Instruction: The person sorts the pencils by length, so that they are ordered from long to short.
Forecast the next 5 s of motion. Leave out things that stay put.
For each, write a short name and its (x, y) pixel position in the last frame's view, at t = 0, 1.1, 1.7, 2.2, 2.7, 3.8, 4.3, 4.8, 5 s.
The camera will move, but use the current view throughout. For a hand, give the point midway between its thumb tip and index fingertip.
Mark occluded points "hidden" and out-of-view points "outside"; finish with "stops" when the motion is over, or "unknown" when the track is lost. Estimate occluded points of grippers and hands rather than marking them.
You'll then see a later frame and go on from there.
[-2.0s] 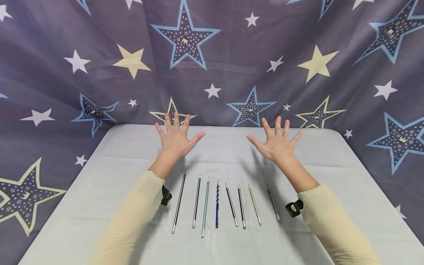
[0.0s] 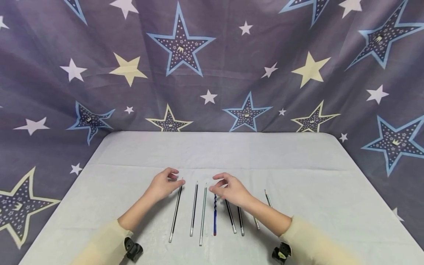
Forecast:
long black striped pencil: (176, 211) (176, 211) (176, 210) (176, 210) (174, 209) (182, 201) (193, 194) (196, 191) (199, 190)
long teal pencil: (203, 214) (203, 214) (203, 214) (204, 213) (206, 212) (214, 195) (221, 191) stops
left hand: (177, 176) (178, 183) (178, 185) (178, 185) (176, 184) (182, 173) (193, 167) (196, 165) (198, 164)
right hand: (207, 183) (199, 193) (197, 195) (199, 195) (200, 196) (207, 183) (214, 179) stops

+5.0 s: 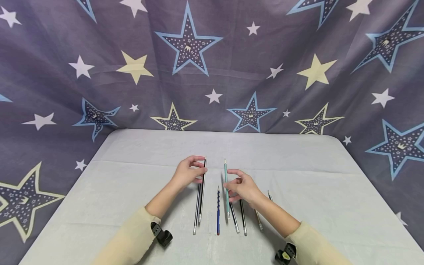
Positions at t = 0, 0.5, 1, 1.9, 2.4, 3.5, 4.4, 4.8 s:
long black striped pencil: (203, 189) (203, 183) (203, 169) (193, 154) (187, 160) (186, 164) stops
long teal pencil: (227, 188) (227, 188) (227, 188) (229, 189) (230, 189) (226, 181) (212, 166) (206, 163)
left hand: (202, 163) (203, 156) (202, 145) (192, 133) (185, 141) (184, 150) stops
right hand: (220, 177) (221, 177) (222, 177) (223, 177) (224, 177) (220, 170) (206, 155) (201, 153)

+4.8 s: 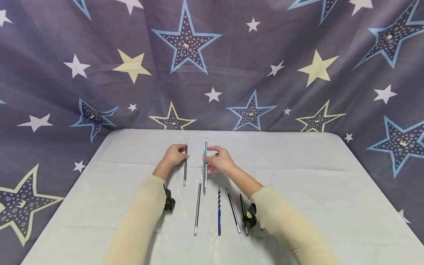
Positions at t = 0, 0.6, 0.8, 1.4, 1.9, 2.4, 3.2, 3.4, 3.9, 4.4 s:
long teal pencil: (206, 163) (196, 162) (195, 162) (193, 164) stops
right hand: (201, 153) (192, 151) (191, 152) (189, 155) (189, 156) (189, 156) (188, 157) (189, 156) (193, 153) (197, 153)

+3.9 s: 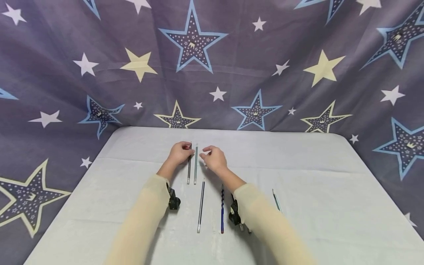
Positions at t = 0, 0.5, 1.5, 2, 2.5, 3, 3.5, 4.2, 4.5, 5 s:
left hand: (188, 147) (189, 146) (194, 152) (196, 158) (197, 166) (199, 174) (200, 179) (202, 183) stops
right hand: (197, 152) (201, 151) (208, 158) (212, 166) (215, 174) (217, 183) (217, 191) (217, 192) (216, 193) (215, 196)

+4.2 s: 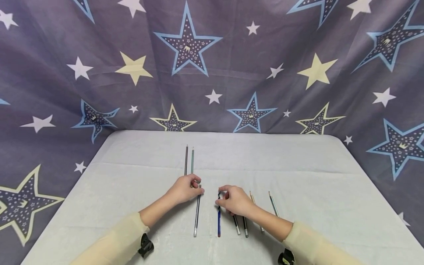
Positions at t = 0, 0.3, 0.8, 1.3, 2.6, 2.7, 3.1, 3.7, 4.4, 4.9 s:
navy striped pencil with silver end: (197, 209) (198, 210) (196, 209) (194, 208) (206, 201) (206, 201) (207, 200) (207, 200) (206, 189) (205, 181)
bright blue grooved pencil: (219, 212) (219, 212) (221, 212) (222, 211) (227, 200) (227, 200) (227, 200) (227, 197) stops
left hand: (198, 186) (199, 187) (198, 189) (196, 188) (204, 179) (204, 179) (204, 179) (204, 178) (203, 168) (202, 161)
right hand: (213, 195) (212, 196) (212, 199) (214, 198) (220, 189) (220, 189) (219, 189) (220, 186) stops

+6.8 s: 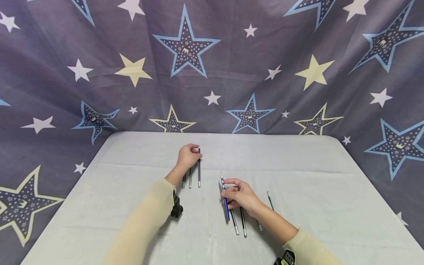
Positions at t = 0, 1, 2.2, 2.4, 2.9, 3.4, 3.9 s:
bright blue grooved pencil: (225, 197) (227, 194) (226, 177) (225, 176) (221, 172) (217, 169) (214, 168)
right hand: (218, 187) (220, 185) (219, 169) (219, 168) (215, 163) (210, 161) (208, 161)

